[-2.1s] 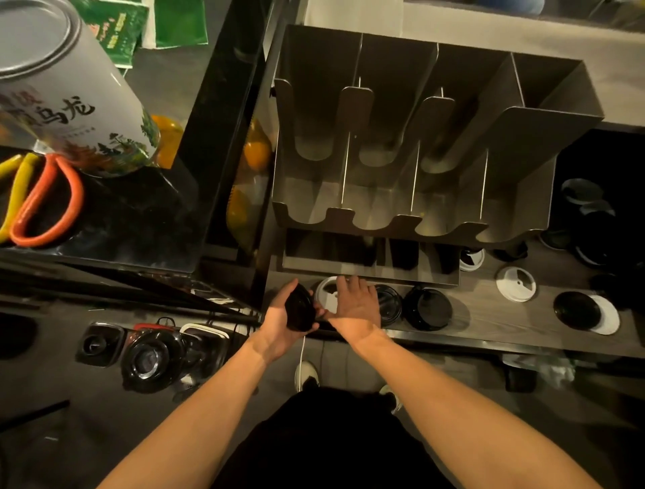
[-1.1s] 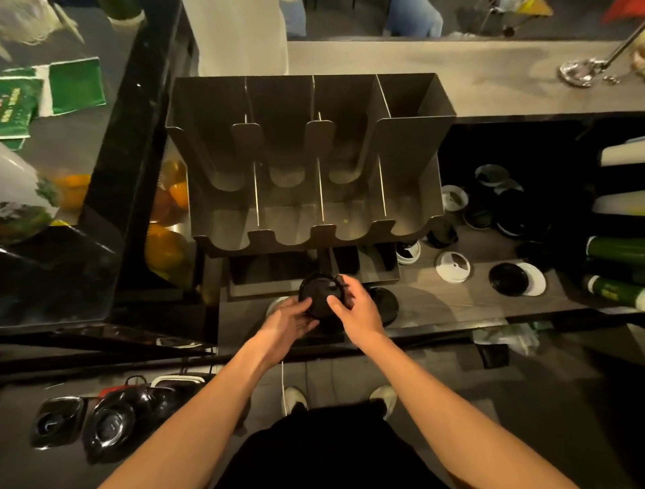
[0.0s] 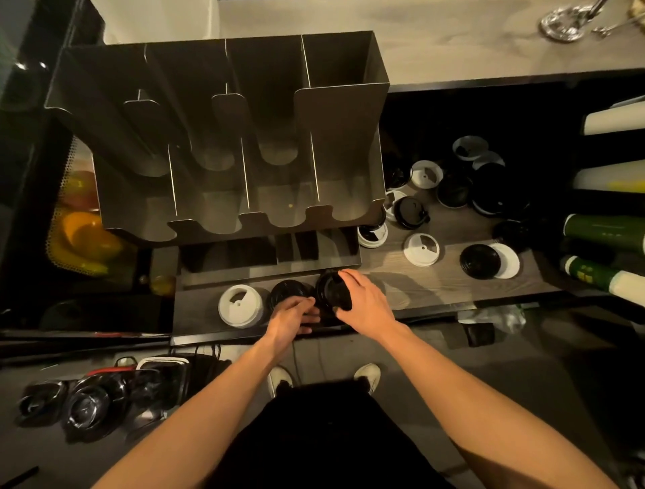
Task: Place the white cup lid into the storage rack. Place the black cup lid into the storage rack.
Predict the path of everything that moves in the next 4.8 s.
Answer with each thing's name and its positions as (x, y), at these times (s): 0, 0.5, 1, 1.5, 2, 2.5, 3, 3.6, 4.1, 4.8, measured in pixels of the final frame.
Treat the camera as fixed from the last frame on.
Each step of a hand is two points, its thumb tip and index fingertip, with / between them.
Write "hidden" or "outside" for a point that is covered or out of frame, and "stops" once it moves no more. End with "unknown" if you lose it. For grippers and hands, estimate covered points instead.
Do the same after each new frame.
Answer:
black cup lid: (335, 290) (333, 287) hidden hidden hidden hidden hidden hidden (343, 276) hidden
black cup lid: (409, 212) (409, 212) (409, 212) (411, 207) (397, 213) (403, 217) (426, 202) (408, 235) (383, 254) (325, 267)
white cup lid: (393, 203) (393, 203) (393, 203) (393, 203) (395, 198) (401, 206) (412, 200) (395, 234) (378, 268) (300, 284)
glossy black cup lid: hidden hidden (370, 194) (370, 194) (381, 203) (394, 216) (390, 204) (409, 236) hidden hidden
left hand: (312, 298)/(317, 302) (319, 293)/(326, 295) (384, 253)/(385, 257) (413, 211)/(395, 193) (394, 226)/(383, 191) (406, 233)/(391, 205) (405, 199)/(388, 196) (412, 217)/(426, 218) (381, 236)/(396, 239) (297, 263)/(311, 261)
right hand: (335, 308)/(342, 268) (346, 308)/(336, 269) (397, 253)/(398, 239) (418, 210)/(430, 194) (395, 219)/(408, 191) (405, 227)/(419, 201) (435, 194)/(432, 191) (414, 227)/(409, 220) (395, 238)/(396, 235) (335, 261)/(332, 265)

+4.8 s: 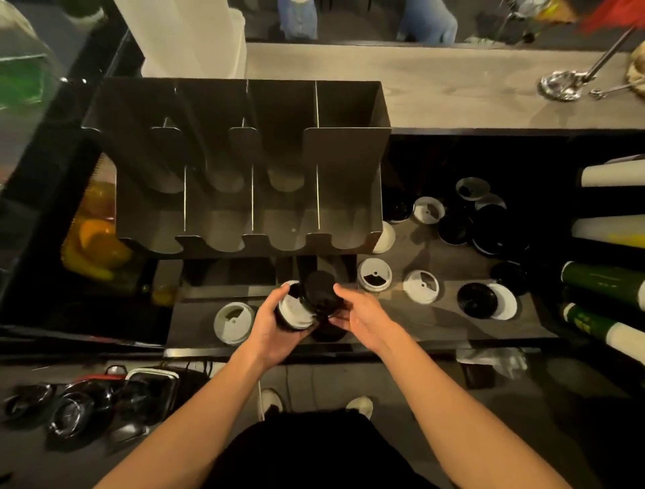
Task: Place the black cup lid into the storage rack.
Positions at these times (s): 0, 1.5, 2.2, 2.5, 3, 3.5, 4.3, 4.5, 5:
black cup lid: (321, 292) (328, 310) (324, 314) (333, 316) stops
white cup lid: (294, 308) (283, 320) (279, 317) (267, 314) (249, 304) (225, 312) stops
glossy black cup lid: hidden hidden hidden hidden (217, 326) (184, 332) (191, 324) (200, 316) (259, 307)
left hand: (292, 286)/(306, 285) (282, 299)/(292, 309) (278, 296)/(289, 306) (264, 293)/(280, 302) (215, 305)/(229, 310) (178, 313)/(197, 318) (180, 300)/(205, 309) (188, 294)/(214, 302) (245, 307)/(258, 305)
right hand: (330, 288)/(327, 291) (311, 314)/(341, 302) (309, 321)/(339, 302) (264, 315)/(283, 302) (233, 312)/(266, 286) (212, 318)/(243, 288) (220, 335)/(235, 295) (229, 310)/(238, 287) (262, 307)/(262, 293)

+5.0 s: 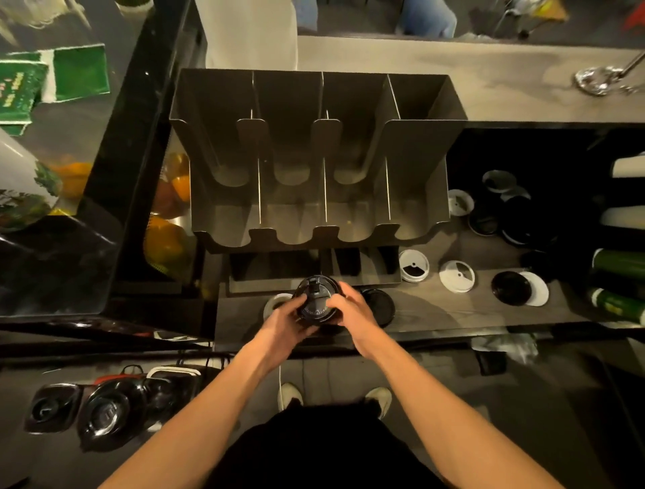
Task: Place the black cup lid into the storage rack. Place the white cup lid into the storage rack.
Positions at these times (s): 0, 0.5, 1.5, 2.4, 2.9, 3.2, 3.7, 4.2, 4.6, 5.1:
glossy black cup lid: (319, 298) (324, 300) (332, 308) (329, 307) (321, 309) stops
black cup lid: hidden hidden (289, 321) (298, 318) (376, 301) (371, 303) (370, 302) (380, 304) stops
glossy black cup lid: (511, 287) (511, 287) (511, 287) (511, 287) (511, 287) (511, 287) (511, 287) (511, 287) (513, 283) (497, 291)
white cup lid: (536, 288) (536, 288) (536, 288) (536, 288) (536, 288) (536, 288) (536, 288) (536, 288) (538, 279) (506, 281)
left hand: (308, 298)/(314, 297) (301, 284)/(322, 290) (280, 298)/(299, 310) (286, 297)/(305, 305) (352, 288)/(361, 303) (352, 294)/(354, 311) (358, 287)/(365, 303) (438, 270)/(441, 280) (491, 279)/(468, 264) (475, 290)/(456, 258)
right hand: (326, 298)/(323, 284) (310, 320)/(329, 274) (324, 326)/(333, 284) (326, 309)/(335, 288) (365, 311)/(381, 287) (364, 316)/(380, 283) (365, 311)/(382, 283) (467, 270)/(468, 265) (513, 279)/(541, 271) (501, 287)/(528, 270)

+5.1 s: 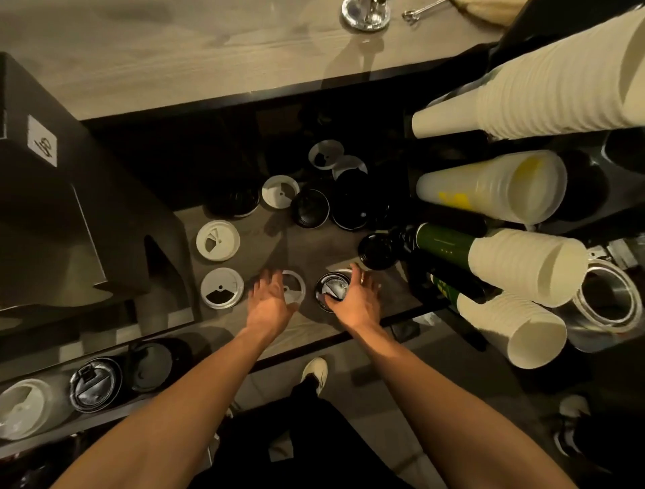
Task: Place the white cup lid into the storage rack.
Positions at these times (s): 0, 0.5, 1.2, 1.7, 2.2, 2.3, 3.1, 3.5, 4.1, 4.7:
white cup lid: (289, 288) (280, 297) (207, 304) (93, 392) (40, 423) (42, 415) (38, 413) (31, 418) (34, 411) (7, 425)
glossy black cup lid: (335, 290) (321, 280) (238, 293) (129, 372) (57, 416) (57, 403) (87, 386) (84, 385) hidden hidden
white cup lid: (346, 275) (305, 290) (221, 318) (106, 407) (49, 441) (44, 440) (31, 439) (25, 444) (28, 435) hidden
left hand: (297, 302)/(274, 267) (288, 294)/(281, 287) (179, 296)/(210, 290) (78, 385)/(81, 368) (9, 423)/(23, 403) (1, 424)/(13, 405) outside outside outside outside
right hand: (322, 293)/(357, 262) (306, 281)/(332, 261) (214, 296)/(223, 283) (97, 373)/(125, 332) (15, 458)/(37, 403) (12, 439)/(47, 392) (39, 413)/(90, 371) (53, 409)/(83, 368) (11, 425)/(38, 397) outside

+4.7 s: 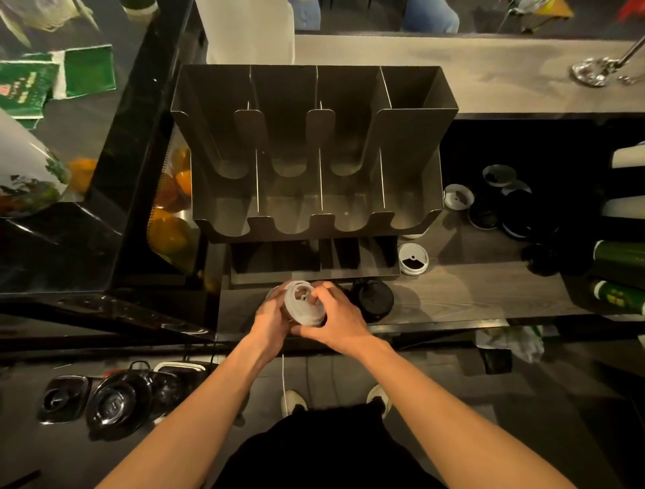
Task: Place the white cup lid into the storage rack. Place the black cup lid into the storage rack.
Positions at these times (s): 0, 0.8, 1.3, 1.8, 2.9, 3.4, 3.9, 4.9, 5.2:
white cup lid: (304, 303) (288, 310) (277, 310) (283, 300) stops
left hand: (288, 290)/(298, 285) (286, 302)/(288, 293) (270, 301)/(279, 296) (266, 292)/(266, 294) (286, 280)/(284, 266) (380, 274)/(380, 266) (477, 233)/(463, 220) (503, 228)/(489, 192) (484, 232)/(481, 203)
right hand: (292, 329)/(308, 297) (281, 333)/(293, 289) (266, 335)/(278, 288) (267, 314)/(290, 282) (313, 279)/(315, 274) (397, 262)/(397, 258) (497, 221)/(501, 213) (502, 214)/(528, 192) (497, 218)/(513, 203)

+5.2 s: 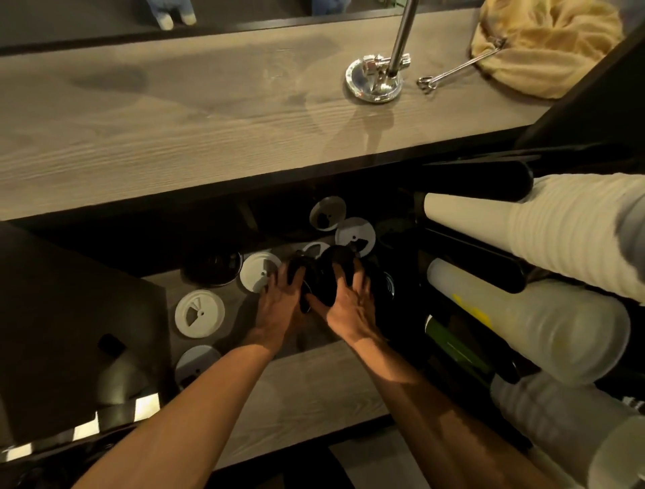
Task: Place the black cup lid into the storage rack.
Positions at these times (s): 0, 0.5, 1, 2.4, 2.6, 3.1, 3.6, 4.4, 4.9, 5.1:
black and white cup lids: (321, 277) (301, 311) (281, 314) (240, 359) (252, 346) (252, 354) (208, 378) outside outside outside
left hand: (305, 306)/(299, 264) (287, 326)/(289, 281) (281, 328)/(264, 291) (231, 340)/(232, 332) (227, 331)/(236, 329) (234, 351)/(240, 336) (191, 348)/(227, 351) outside outside outside
right hand: (309, 293)/(338, 260) (293, 333)/(306, 296) (293, 317)/(307, 291) (248, 388)/(237, 325) (250, 376)/(250, 319) (252, 385)/(253, 326) (192, 419)/(208, 337) outside/(64, 488) outside outside

